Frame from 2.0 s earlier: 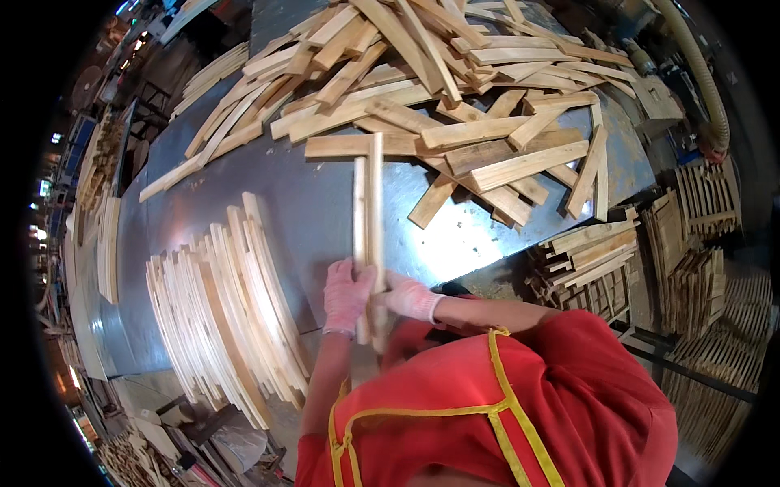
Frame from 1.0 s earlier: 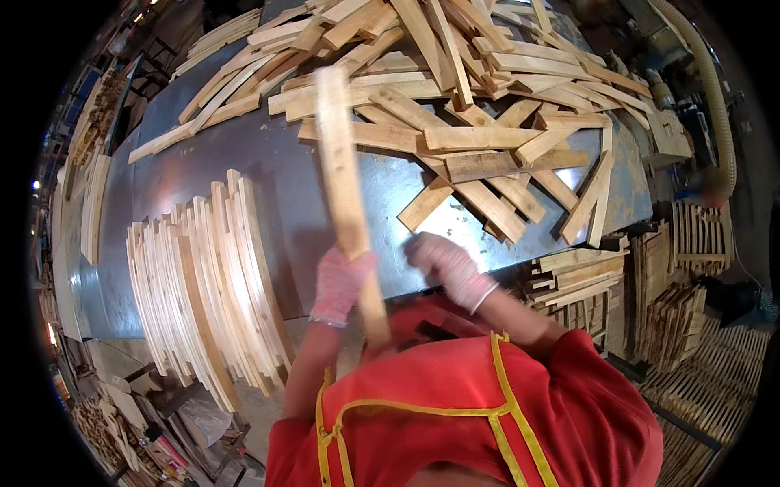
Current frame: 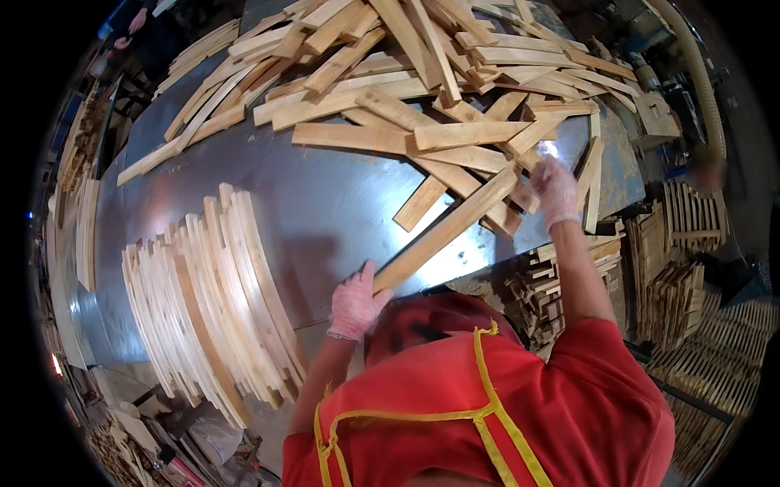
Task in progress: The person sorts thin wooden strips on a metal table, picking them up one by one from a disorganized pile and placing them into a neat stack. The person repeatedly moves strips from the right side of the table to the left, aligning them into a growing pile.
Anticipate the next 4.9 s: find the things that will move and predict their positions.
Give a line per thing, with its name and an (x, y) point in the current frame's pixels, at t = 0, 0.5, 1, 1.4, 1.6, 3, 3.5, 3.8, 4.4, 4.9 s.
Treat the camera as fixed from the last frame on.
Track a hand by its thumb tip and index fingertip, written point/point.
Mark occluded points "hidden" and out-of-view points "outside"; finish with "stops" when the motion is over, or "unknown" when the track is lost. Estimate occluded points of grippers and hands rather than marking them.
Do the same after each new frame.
dark-faced wooden strip: (441, 234) (263, 257) (276, 287) (259, 290) hidden hidden hidden hidden hidden hidden
tan wooden strip: (536, 168) (450, 211) (294, 251) (271, 288) (271, 288) hidden hidden hidden hidden hidden
light wooden strip: (470, 134) (470, 134) (470, 134) (470, 134) (476, 132) (274, 292) (277, 284) (277, 284) hidden hidden
long tan wooden strip: (390, 142) (390, 142) (390, 142) (390, 142) (390, 142) (425, 156) (358, 236) (313, 247) (298, 271) (304, 269)
long knotty wooden strip: hidden hidden hidden (430, 159) (430, 159) (430, 159) (430, 159) (461, 139) (319, 266) (282, 265)
knotty tan wooden strip: hidden hidden hidden hidden hidden (471, 150) (471, 150) (471, 150) (471, 150) (342, 237)
left hand: (383, 288)/(373, 274) (274, 329)/(266, 320) (269, 328)/(234, 311) (235, 346)/(216, 328) (228, 354)/(200, 337) (311, 338)/(286, 320) (371, 284)/(367, 265) (337, 291)/(327, 281) (295, 361)/(264, 351) (301, 381)/(273, 373)
right hand: (545, 157)/(542, 165) (413, 254)/(404, 242) (315, 346)/(317, 331) (359, 242)/(366, 211) (486, 137)/(478, 112) (371, 197)/(372, 165) (353, 228)/(354, 202) (490, 142)/(505, 122) (295, 223)/(310, 205) (340, 209)/(353, 181)

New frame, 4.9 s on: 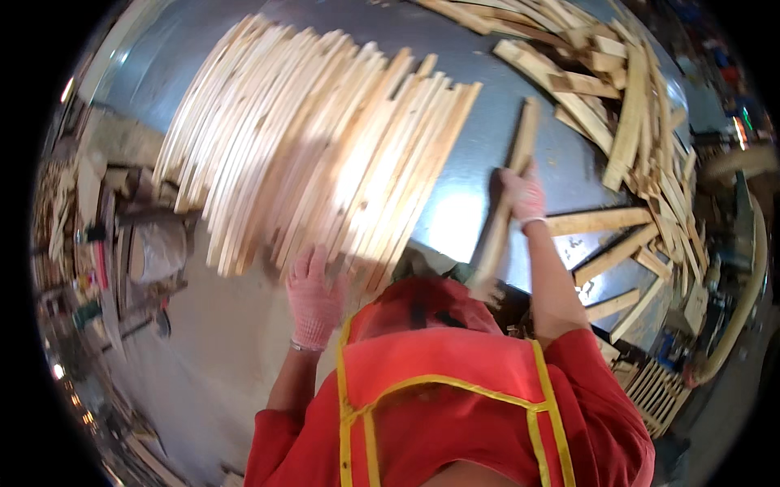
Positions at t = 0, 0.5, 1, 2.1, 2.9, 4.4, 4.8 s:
knotty tan wooden strip: (509, 195) (467, 151) (441, 158) hidden hidden hidden hidden
pair of wide wooden strips: (630, 118) (638, 108) (533, 181) (460, 190) (435, 181) hidden hidden
brown wooden strip: (615, 253) (615, 253) (615, 253) (506, 211) (473, 184) hidden hidden
golden wooden strip: (591, 222) (591, 222) (591, 222) (591, 222) (545, 197) (462, 179) hidden
tan wooden strip: (609, 306) (609, 306) (609, 306) (609, 306) (609, 306) (518, 200) (463, 200)
slim pale wooden strip: (640, 307) (640, 307) (640, 307) (640, 307) (640, 307) (577, 288) (479, 205)
left hand: (339, 275)/(320, 246) (402, 241)/(409, 213) (489, 237)/(483, 189) (435, 245)/(434, 203) (431, 246)/(428, 209) (482, 242)/(480, 219) (365, 196)/(339, 153)
right hand: (504, 172)/(523, 162) (601, 152)/(630, 156) (571, 221)/(577, 216) (471, 236)/(485, 225) (534, 188)/(544, 178) (543, 287)/(542, 278) (449, 246)/(455, 230)

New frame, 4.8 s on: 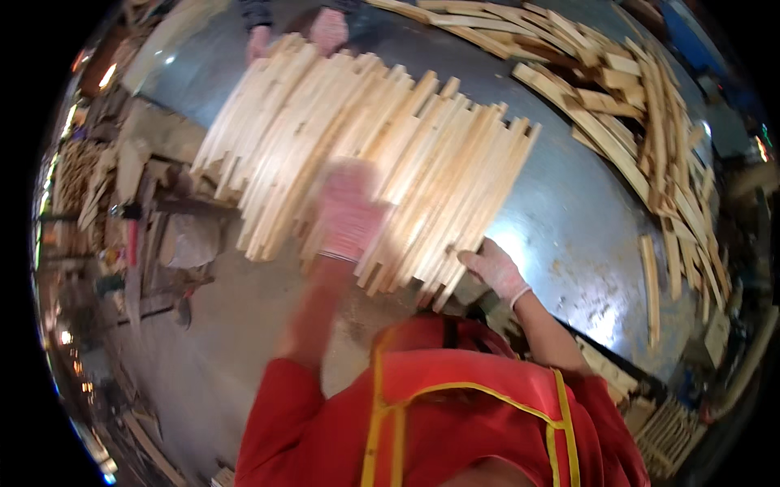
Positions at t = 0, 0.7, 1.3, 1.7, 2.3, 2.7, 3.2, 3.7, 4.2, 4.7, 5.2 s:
slim pale wooden strip: (490, 215) (497, 221) (389, 201) hidden hidden hidden hidden hidden hidden hidden hidden
thin tan wooden strip: hidden hidden hidden hidden (645, 106) (559, 196) (514, 199) hidden hidden hidden hidden
reddish-brown wooden strip: hidden hidden hidden (667, 131) (667, 131) (667, 131) (667, 131) (656, 130) (582, 209) (510, 212) (505, 201)
pale wooden strip: hidden hidden hidden hidden hidden (680, 212) (680, 212) (672, 203) (593, 222) (539, 231) (512, 216)
wide pale wooden strips: hidden hidden hidden hidden (666, 219) (666, 219) (666, 219) (657, 217) (613, 234) (579, 235) (575, 243)
left hand: (386, 203)/(364, 162) (337, 209)/(302, 170) (362, 197)/(334, 184) (401, 203)/(373, 178) (506, 284)/(511, 244) (526, 262)/(517, 236) (532, 229)/(540, 190) (671, 177)/(661, 171) (566, 280)/(562, 271) (478, 287)/(473, 271) (466, 284)/(471, 253)
right hand: (462, 256)/(470, 243) (477, 248)/(481, 235) (380, 224)/(409, 205) (414, 241)/(432, 228) (641, 150)/(654, 137) (527, 249)/(537, 227) (672, 249)/(667, 247) (679, 229)/(672, 225) (604, 274)/(608, 264) (519, 270)/(544, 248) (574, 228)/(600, 207)

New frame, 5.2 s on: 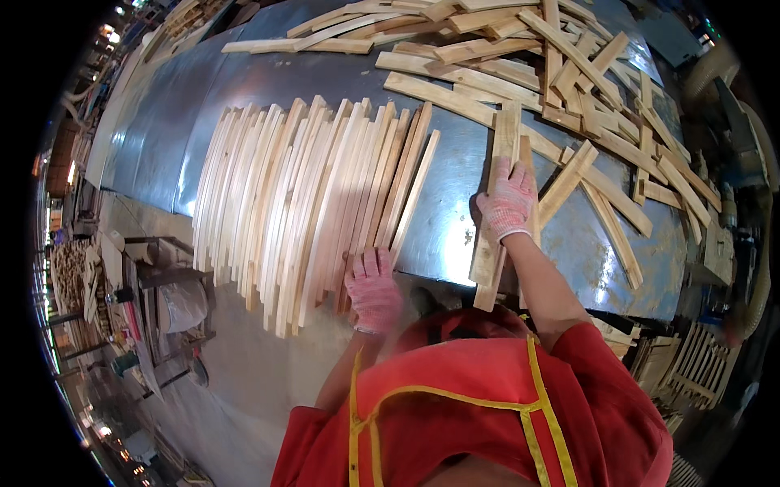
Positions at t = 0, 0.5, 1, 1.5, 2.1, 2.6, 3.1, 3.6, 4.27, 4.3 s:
pale wooden strip: (413, 201) (379, 213) hidden hidden hidden hidden hidden hidden hidden hidden
wide pale wooden strips: (497, 205) (400, 197) (407, 213) (407, 213) hidden hidden hidden hidden hidden hidden
orange-tan wooden strip: hidden (442, 192) (447, 182) (444, 183) (417, 213) hidden hidden hidden hidden hidden
brown wooden strip: (530, 201) (530, 201) (499, 221) (479, 217) (453, 211) (406, 217) hidden hidden hidden hidden
yellowish wooden strip: (559, 190) (559, 190) (559, 190) (559, 190) (557, 207) (422, 218) (425, 215) (425, 215) hidden hidden
left hand: (390, 279)/(380, 249) (410, 276)/(385, 244) (431, 263)/(435, 237) (423, 275)/(433, 243) (429, 310)/(442, 276) (406, 296)/(402, 270) (383, 263)/(374, 246) (361, 230)/(353, 214) (400, 285)/(387, 267) (404, 280)/(389, 263)
right hand: (487, 190)/(509, 158) (425, 202)/(433, 169) (502, 193)/(516, 170) (481, 194)/(487, 181) (550, 202)/(579, 186) (428, 226)/(433, 214) (396, 115)/(405, 91) (451, 173)/(459, 165) (416, 122)/(428, 89) (415, 118)/(429, 86)

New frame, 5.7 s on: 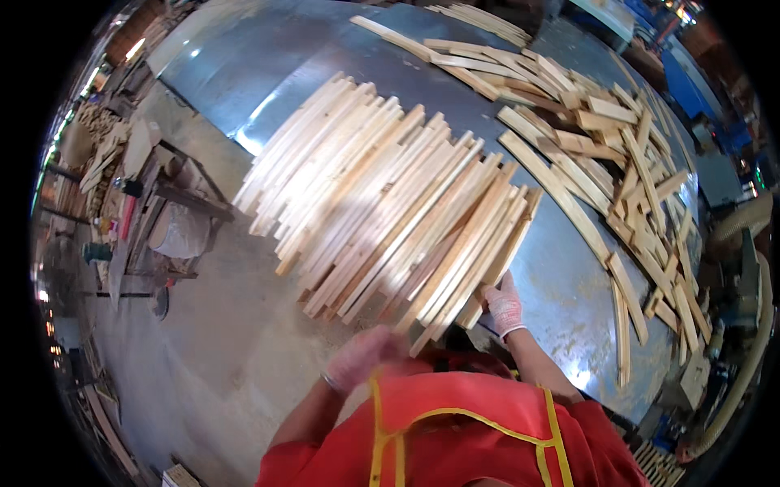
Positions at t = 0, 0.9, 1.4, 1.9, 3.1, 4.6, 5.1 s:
golden-brown wooden strip: (503, 258) (491, 251) (565, 325) (539, 453) (543, 458) (597, 418) (536, 262)
pinkish wooden strip: hidden hidden hidden (561, 420) (567, 424) (606, 402) (532, 259)
left hand: (391, 339)/(401, 332) (301, 256)/(294, 243) (339, 265)/(336, 237) (481, 355)/(506, 348) (526, 409)/(545, 405) (546, 416)/(565, 401) (493, 349)/(500, 313)
right hand: (482, 287)/(493, 272) (465, 281)/(484, 266) (526, 346)/(532, 331) (525, 440)/(523, 441) (534, 452)/(538, 462) (601, 423)/(604, 412) (512, 295)/(528, 272)

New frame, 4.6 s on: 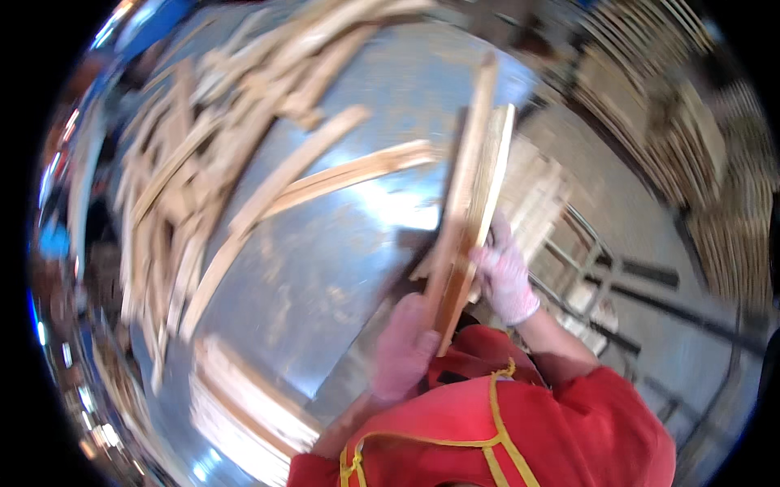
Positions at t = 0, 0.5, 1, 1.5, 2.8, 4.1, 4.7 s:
golden-brown wooden strip: (480, 225) (250, 345) (256, 382) hidden hidden hidden hidden
pinkish wooden strip: (461, 195) (245, 355) (254, 390) hidden hidden hidden hidden
long pale wooden strip: hidden (202, 300) (202, 300) (202, 300) (202, 300) (265, 301) (284, 345)
tan wooden strip: hidden hidden hidden hidden (205, 209) (205, 209) (355, 177)
left hand: (435, 337)/(421, 302) (320, 411)/(286, 403) (308, 448)/(282, 450) (282, 428)/(262, 427) (321, 403)/(288, 396) (307, 422)/(283, 420) (347, 423)/(359, 414)
right hand: (472, 253)/(476, 205) (270, 393)/(261, 350) (279, 444)/(263, 411) (193, 269)/(184, 232) (243, 290)/(249, 287) (289, 338)/(303, 303) (337, 190)/(354, 157)

